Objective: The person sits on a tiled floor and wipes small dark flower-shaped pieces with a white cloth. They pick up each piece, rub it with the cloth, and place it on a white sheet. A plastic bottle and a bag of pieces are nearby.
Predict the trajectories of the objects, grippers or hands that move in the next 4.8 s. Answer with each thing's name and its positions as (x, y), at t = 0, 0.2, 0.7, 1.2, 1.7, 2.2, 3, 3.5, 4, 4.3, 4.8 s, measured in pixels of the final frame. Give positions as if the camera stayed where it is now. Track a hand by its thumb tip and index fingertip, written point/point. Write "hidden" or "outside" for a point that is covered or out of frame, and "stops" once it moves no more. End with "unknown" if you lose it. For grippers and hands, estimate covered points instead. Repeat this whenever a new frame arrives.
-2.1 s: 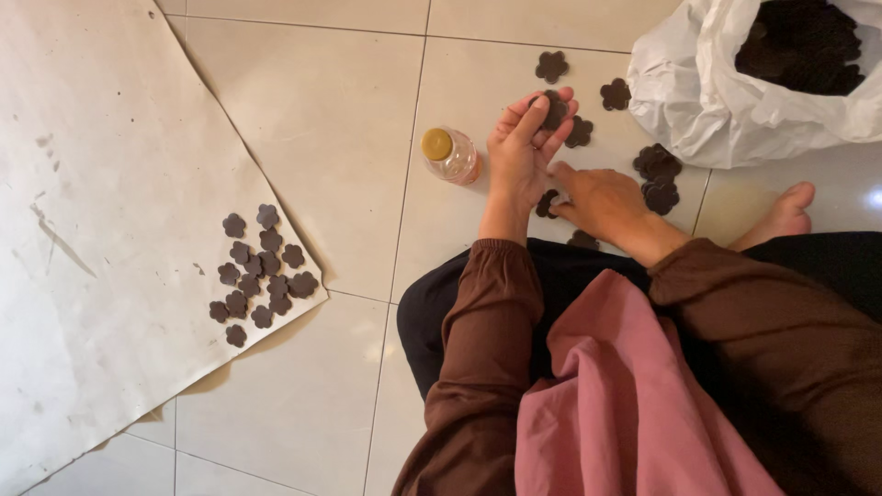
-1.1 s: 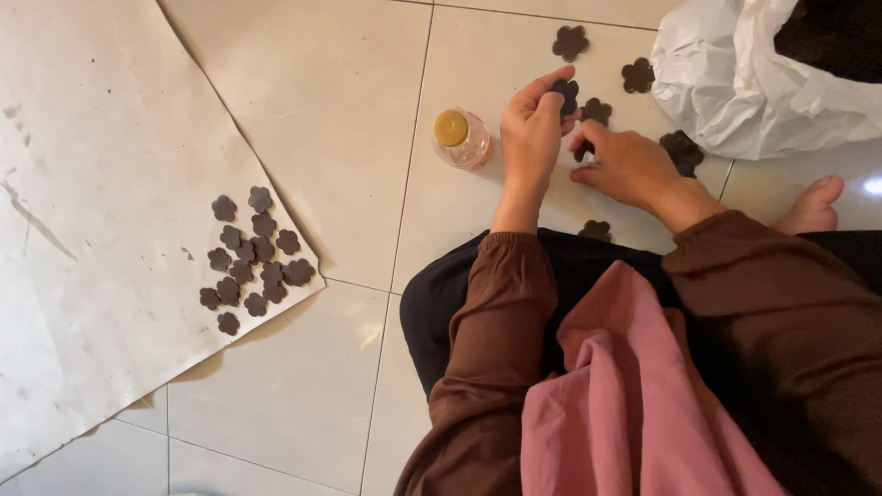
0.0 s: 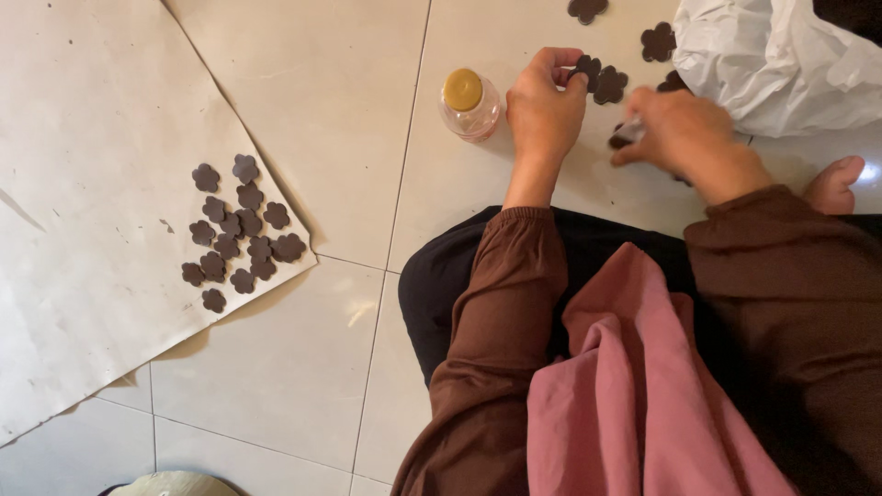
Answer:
dark flower-shaped piece: (586, 73) (589, 71) (596, 114) (593, 112) (591, 111) (594, 107) (594, 107) (595, 108) (593, 107) (592, 106) (600, 101)
small white cloth: (631, 131) (630, 97) (636, 84) (595, 111) (597, 103) (604, 95) (597, 103) (589, 92) (588, 99) (597, 96) (606, 112)
dark flower-shaped piece: (609, 85) (607, 86) (635, 49) stops
left hand: (581, 75)/(575, 56) (582, 73)/(577, 54) (587, 114)/(581, 99) (573, 95)/(569, 97) (576, 94)/(571, 92) (584, 102)/(569, 97) (585, 104)/(564, 111) (587, 103)/(564, 103) (594, 98)/(567, 105) (588, 100)/(567, 103) (593, 108)/(566, 104)
right hand: (614, 165)/(634, 122) (614, 117)/(624, 86) (650, 82)/(629, 61) (601, 113)/(603, 113) (605, 102)/(610, 100) (612, 90)/(622, 90) (602, 107)/(603, 104) (593, 89)/(598, 88) (591, 98)/(598, 98) (605, 95)/(613, 97) (611, 106)/(614, 102)

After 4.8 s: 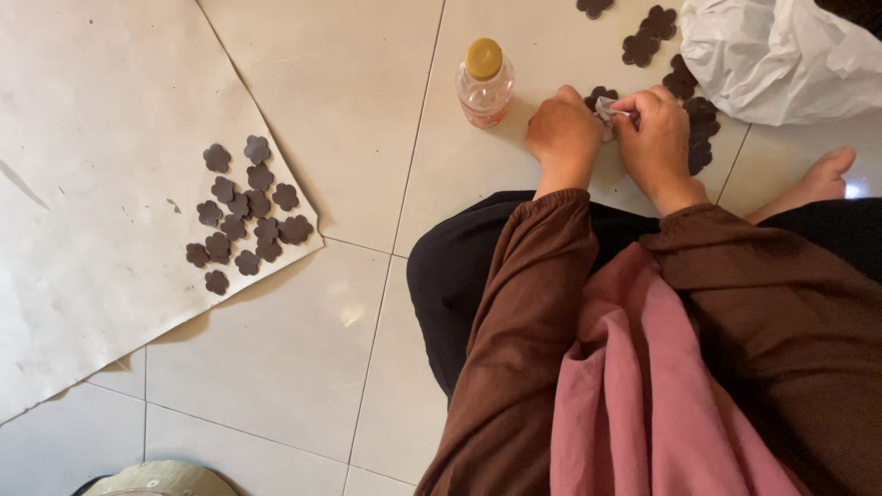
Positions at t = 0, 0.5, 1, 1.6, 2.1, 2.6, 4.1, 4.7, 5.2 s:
small white cloth: (606, 112) (643, 70) (615, 95) (599, 86) (623, 73) (601, 101) (625, 118) (614, 94) (623, 86)
left hand: (594, 108)/(568, 104) (581, 90)/(565, 92) (587, 83)/(573, 83) (581, 80)/(574, 88) (582, 98)/(570, 106) (591, 96)/(572, 102) (589, 88)/(573, 89) (595, 102)/(585, 85) (596, 102)/(591, 92)
right hand: (612, 106)/(614, 102) (652, 53)/(650, 48) (614, 87)/(620, 79) (611, 78)/(616, 81) (624, 72)/(632, 65) (604, 102)/(611, 101) (621, 114)/(625, 115) (614, 99)/(610, 100) (624, 75)/(625, 69)

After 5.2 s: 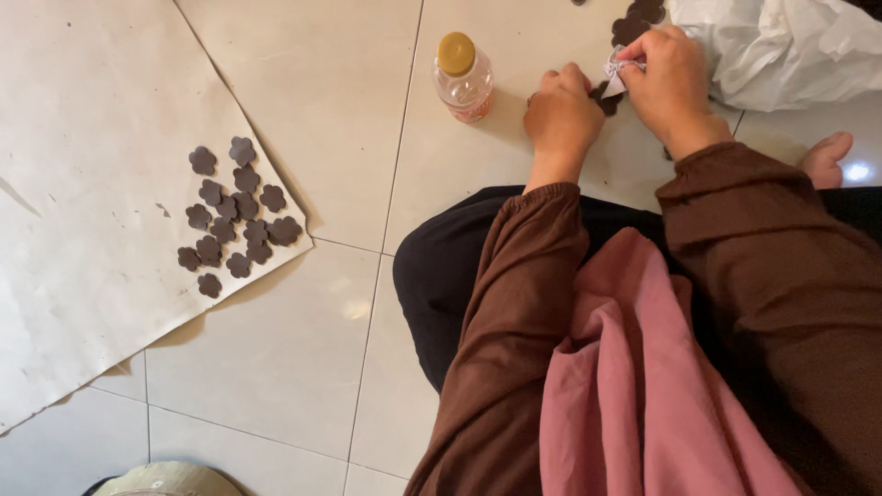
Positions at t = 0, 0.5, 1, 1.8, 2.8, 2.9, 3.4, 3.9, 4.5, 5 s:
dark flower-shaped piece: (605, 98) (612, 99) (589, 89) (589, 89) (598, 102) (600, 101) (597, 98) (601, 106) (605, 95) (604, 96)
small white cloth: (616, 73) (637, 76) (607, 76) (617, 81) (590, 95) (589, 94) (584, 80) (590, 101) (599, 70) (589, 77)
left hand: (590, 90)/(584, 80) (607, 90)/(598, 74) (590, 95)/(523, 45) (564, 101)/(533, 48) (604, 159)/(586, 106) (606, 163)/(590, 113) (612, 167)/(598, 116) (619, 166)/(609, 144) (621, 158)/(602, 111) (616, 153)/(596, 107)
right hand: (616, 61)/(618, 55) (644, 66)/(641, 47) (612, 77)/(611, 57) (631, 81)/(637, 76) (595, 81)/(601, 78) (597, 78)/(603, 76) (603, 70)/(604, 70) (598, 86)/(605, 78) (593, 72)/(607, 53) (597, 65)/(608, 61)

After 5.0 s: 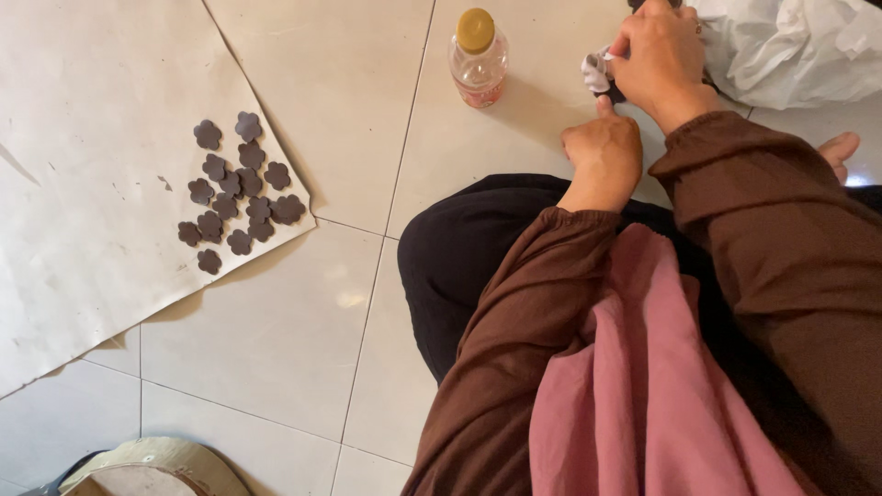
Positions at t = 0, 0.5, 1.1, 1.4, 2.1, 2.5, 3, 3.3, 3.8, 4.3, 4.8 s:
small white cloth: (597, 72) (672, 43) (660, 55) (641, 57) (666, 78) (651, 65) (656, 65) (662, 59) (627, 53) (665, 39) (638, 50)
left hand: (619, 149)/(602, 103) (615, 28)/(614, 42) (659, 82)/(664, 34) (644, 53)/(629, 58) (653, 88)/(662, 58) (636, 74)/(633, 60) (636, 75)/(638, 57) (645, 75)/(639, 57) (625, 55)/(618, 50) (644, 60)/(637, 52) (627, 54)/(623, 42)
right hand: (606, 60)/(617, 56) (703, 35)/(703, 20) (687, 49)/(693, 31) (658, 76)/(652, 25) (685, 78)/(661, 45) (660, 48)/(668, 45) (670, 67)/(672, 37) (666, 58)/(680, 45) (656, 58)/(655, 38) (670, 42)/(682, 35) (649, 55)/(657, 34)

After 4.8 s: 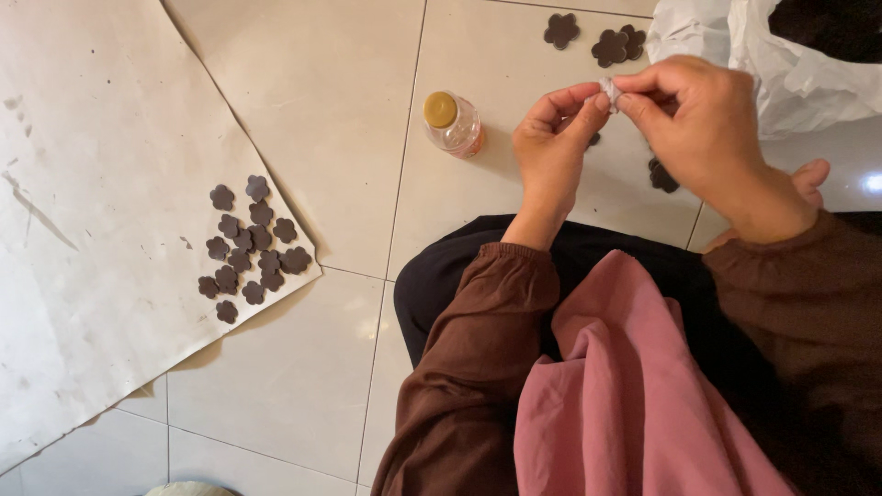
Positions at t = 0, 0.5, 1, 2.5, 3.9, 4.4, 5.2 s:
small white cloth: (609, 94) (618, 79) (612, 86) (635, 31) (622, 33) (607, 79) (590, 112)
clear plastic bottle with yellow cap: (453, 124) (453, 124) (453, 124) (523, 72) (523, 78) (455, 71) (471, 86)
left hand: (601, 96)/(597, 85) (608, 99)/(602, 89) (587, 116)/(596, 79) (499, 105)/(502, 42) (501, 108)/(493, 45) (490, 72)/(426, 48) (583, 173)/(594, 131)
right hand: (618, 100)/(623, 81) (626, 84)/(632, 78) (603, 109)/(621, 79) (640, 32)/(637, 18) (639, 39)/(630, 20) (612, 79)/(611, 66) (595, 115)/(593, 108)

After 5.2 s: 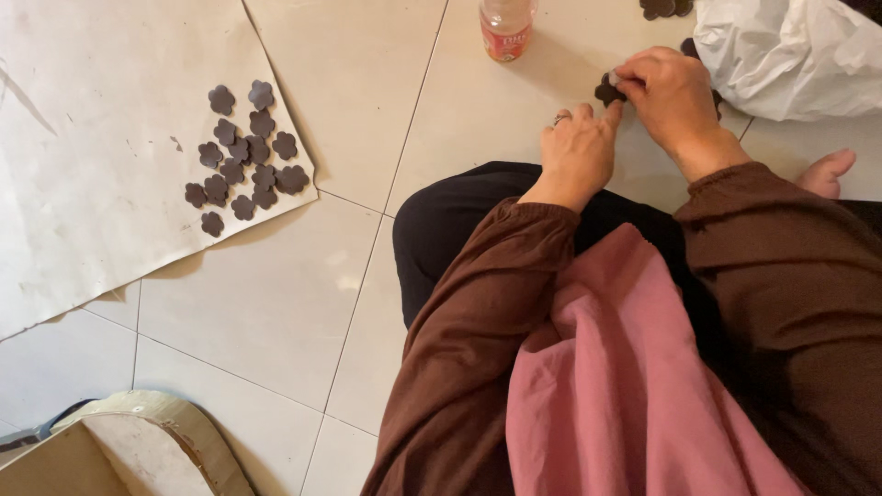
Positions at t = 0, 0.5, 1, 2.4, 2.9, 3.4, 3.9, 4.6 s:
small white cloth: (616, 79) (610, 82) (610, 79) (607, 56) (615, 61) (621, 58) (627, 70) (623, 89)
left hand: (596, 143)/(616, 101) (595, 152)/(609, 96) (598, 166)/(608, 101) (601, 152)/(609, 92) (607, 154)/(610, 91) (608, 147)/(609, 92) (604, 146)/(610, 90) (593, 128)/(607, 99)
right hand: (621, 83)/(621, 75) (616, 83)/(625, 82) (616, 86)/(619, 86) (607, 54)/(611, 48) (613, 53)/(620, 52) (618, 49)/(628, 45) (627, 63)/(633, 60) (620, 89)/(624, 92)

